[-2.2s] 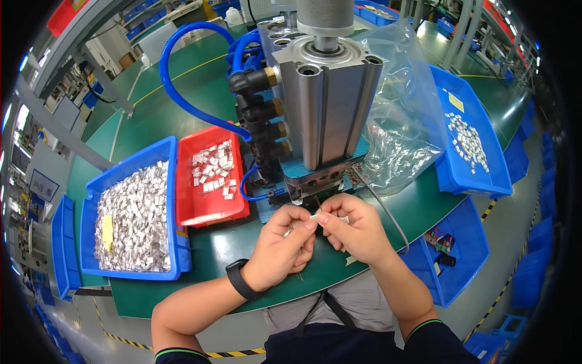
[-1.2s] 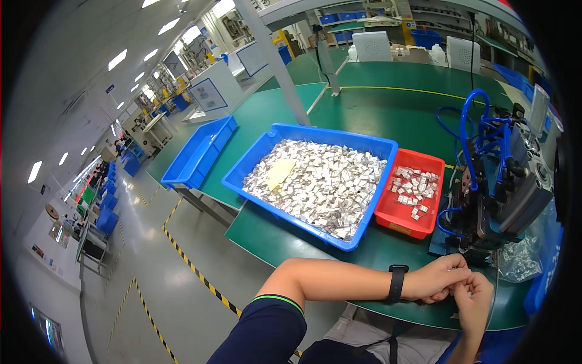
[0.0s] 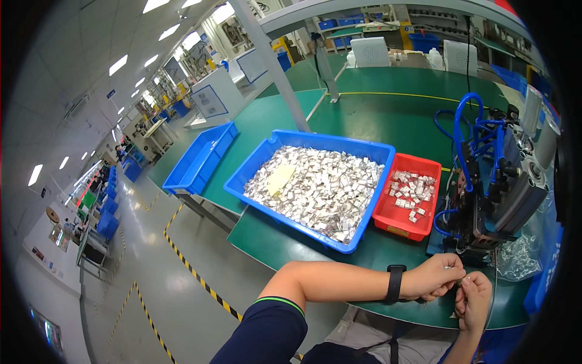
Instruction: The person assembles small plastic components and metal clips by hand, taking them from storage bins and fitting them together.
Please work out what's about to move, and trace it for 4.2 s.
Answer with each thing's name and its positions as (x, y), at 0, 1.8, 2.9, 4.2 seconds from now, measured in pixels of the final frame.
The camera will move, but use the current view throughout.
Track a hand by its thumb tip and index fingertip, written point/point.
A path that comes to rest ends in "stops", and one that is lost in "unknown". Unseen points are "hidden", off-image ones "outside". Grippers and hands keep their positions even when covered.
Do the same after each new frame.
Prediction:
bunch of white components with wire leads: (447, 268) hidden (440, 283) (444, 275)
small handful of white components: hidden (477, 282) (467, 296) hidden
white component with wire lead: (462, 278) (476, 259) (463, 273) hidden
right hand: (467, 277)/(465, 283) (480, 259)/(477, 269) (468, 274)/(463, 280) (469, 274)/(464, 276)

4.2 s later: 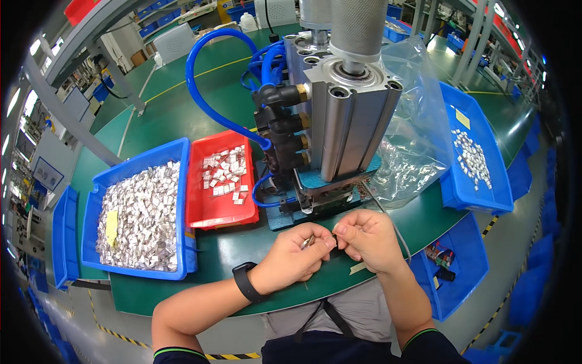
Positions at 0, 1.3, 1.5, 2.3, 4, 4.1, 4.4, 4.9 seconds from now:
bunch of white components with wire leads: (307, 242) (302, 257) hidden hidden (301, 255) (302, 255) (300, 257) (307, 263)
small handful of white components: hidden hidden hidden hidden (355, 244) (356, 243) (342, 244) (341, 241)
white component with wire lead: (334, 237) (325, 232) (326, 232) (336, 211) (340, 230) (340, 230) hidden hidden
left hand: (329, 243)/(330, 242) (316, 230)/(320, 230) (316, 230)/(324, 226) (318, 233)/(324, 231) (310, 224)/(324, 226) (308, 222)/(324, 224) (304, 219)/(321, 220) (321, 230)/(329, 224)
right hand: (339, 227)/(336, 230) (332, 225)/(331, 231) (330, 228)/(331, 234) (340, 206)/(348, 216) (339, 227)/(342, 229) (343, 225)/(345, 227) (314, 246)/(309, 240) (316, 242)/(312, 240)

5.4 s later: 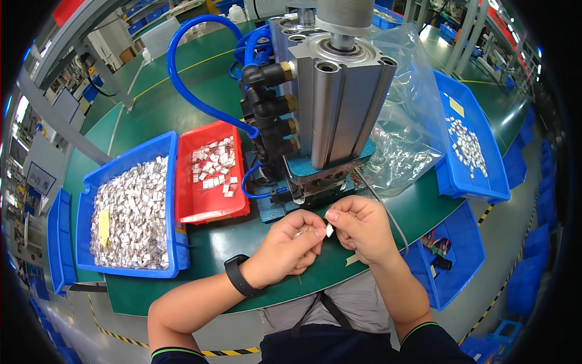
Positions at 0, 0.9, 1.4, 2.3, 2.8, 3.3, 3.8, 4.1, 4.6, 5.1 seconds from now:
bunch of white components with wire leads: (298, 235) (296, 243) (295, 248) stops
white component with wire lead: (329, 230) (318, 221) (316, 237) (329, 200) (320, 226) hidden hidden hidden hidden hidden
white component with wire lead: hidden hidden hidden hidden hidden hidden hidden (316, 230) (315, 227) (323, 240)
left hand: (319, 230)/(322, 226) (311, 224)/(312, 222) (303, 219)/(307, 226) (306, 218)/(313, 225) (310, 219)/(319, 216) (302, 213)/(317, 216) (302, 212)/(315, 221) (311, 220)/(316, 223) (307, 224)/(308, 221) (308, 221)/(311, 223)
right hand: (333, 214)/(331, 216) (325, 222)/(325, 226) (323, 231)/(326, 237) (336, 193)/(337, 202) (327, 219)/(328, 225) (330, 225)/(332, 226) (310, 234)/(304, 232) (327, 215)/(320, 215) (316, 231)/(316, 225) (326, 229)/(326, 229)

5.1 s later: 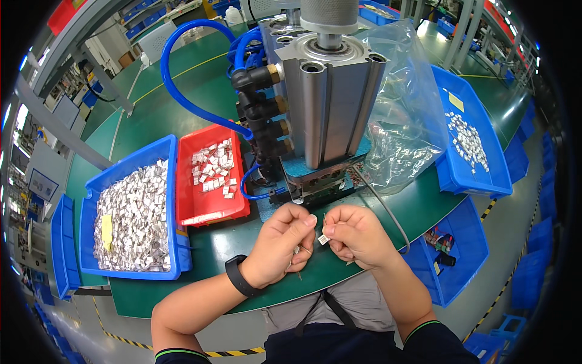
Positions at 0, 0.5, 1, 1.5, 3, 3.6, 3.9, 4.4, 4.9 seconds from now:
bunch of white components with wire leads: (296, 251) (296, 234) (291, 233) (286, 233) (289, 228) (289, 229) (291, 229) (291, 231) (294, 246)
small handful of white components: hidden hidden hidden hidden hidden hidden (350, 222) (343, 230) (335, 237)
white component with wire lead: (323, 239) (328, 241) (329, 241) (322, 235) (324, 205) (323, 207) (320, 217) (319, 221) hidden
left hand: (308, 221)/(310, 223) (315, 228)/(324, 219) (316, 228)/(327, 222) (308, 222)/(314, 215) (309, 219)/(311, 215) (308, 219)/(311, 219) (313, 223)/(314, 223) (313, 226)/(312, 226) (296, 213)/(301, 216)
right hand: (326, 229)/(326, 229) (326, 228)/(329, 231) (328, 227)/(329, 230) (325, 229)/(324, 233) (330, 200)/(333, 208) (329, 201)/(333, 209) (327, 218)/(326, 219) (328, 217)/(323, 218) (309, 252)/(317, 240)

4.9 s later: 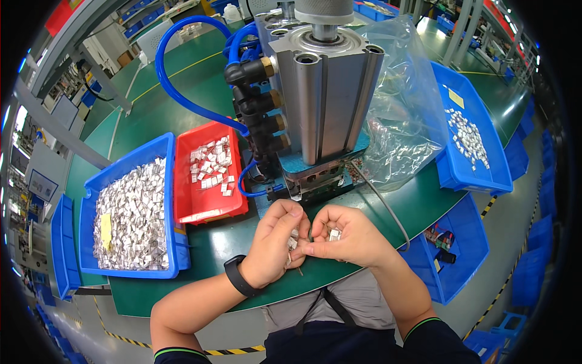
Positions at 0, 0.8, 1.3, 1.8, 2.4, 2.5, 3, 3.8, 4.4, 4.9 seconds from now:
small handful of white components: (334, 235) (336, 237) (335, 237) (337, 233) (340, 228) (339, 230) (348, 228) (350, 218) (350, 215) (343, 224)
white component with wire lead: hidden hidden hidden (320, 230) (319, 227) (319, 229) (314, 233) (326, 200) (326, 196) (320, 212)
left hand: (294, 210)/(300, 213) (301, 219)/(303, 219) (300, 220)/(300, 218) (311, 223)/(315, 216) (307, 216)/(316, 214) (310, 217)/(318, 218) (306, 219)/(309, 226) (293, 205)/(308, 228) (295, 207)/(308, 229) (304, 213)/(314, 215)
right hand: (308, 250)/(315, 237) (312, 249)/(313, 221) (306, 247)/(314, 237) (322, 234)/(330, 242) (315, 237)/(319, 227) (312, 236)/(317, 224) (323, 231)/(322, 229) (332, 194)/(344, 206) (333, 189)/(344, 201) (326, 205)/(331, 213)

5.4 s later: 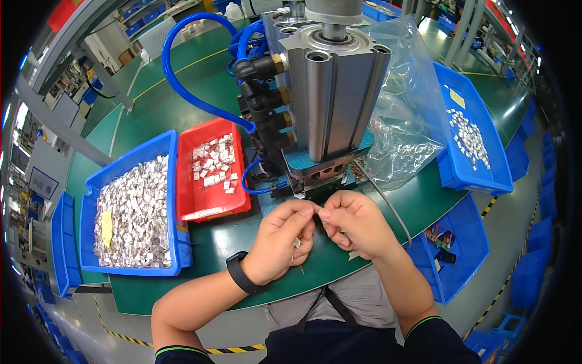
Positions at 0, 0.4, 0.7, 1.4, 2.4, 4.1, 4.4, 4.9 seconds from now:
small handful of white components: (340, 232) (334, 240) (329, 240) (345, 218) hidden hidden (349, 219) hidden
white component with wire lead: hidden hidden hidden (319, 224) (328, 195) (326, 228) (320, 220) (328, 205)
left hand: (305, 210)/(317, 212) (295, 204)/(315, 209) (295, 205)/(315, 210) (310, 216)/(316, 216) (305, 211)/(319, 217) (319, 224)/(328, 224) (311, 216)/(317, 215) (311, 215)/(317, 211)
right hand: (327, 211)/(328, 214) (308, 249)/(310, 241) (303, 251)/(310, 239) (324, 221)/(324, 224) (335, 192)/(338, 201) (330, 207)/(331, 213) (326, 218)/(329, 222) (335, 201)/(337, 208)

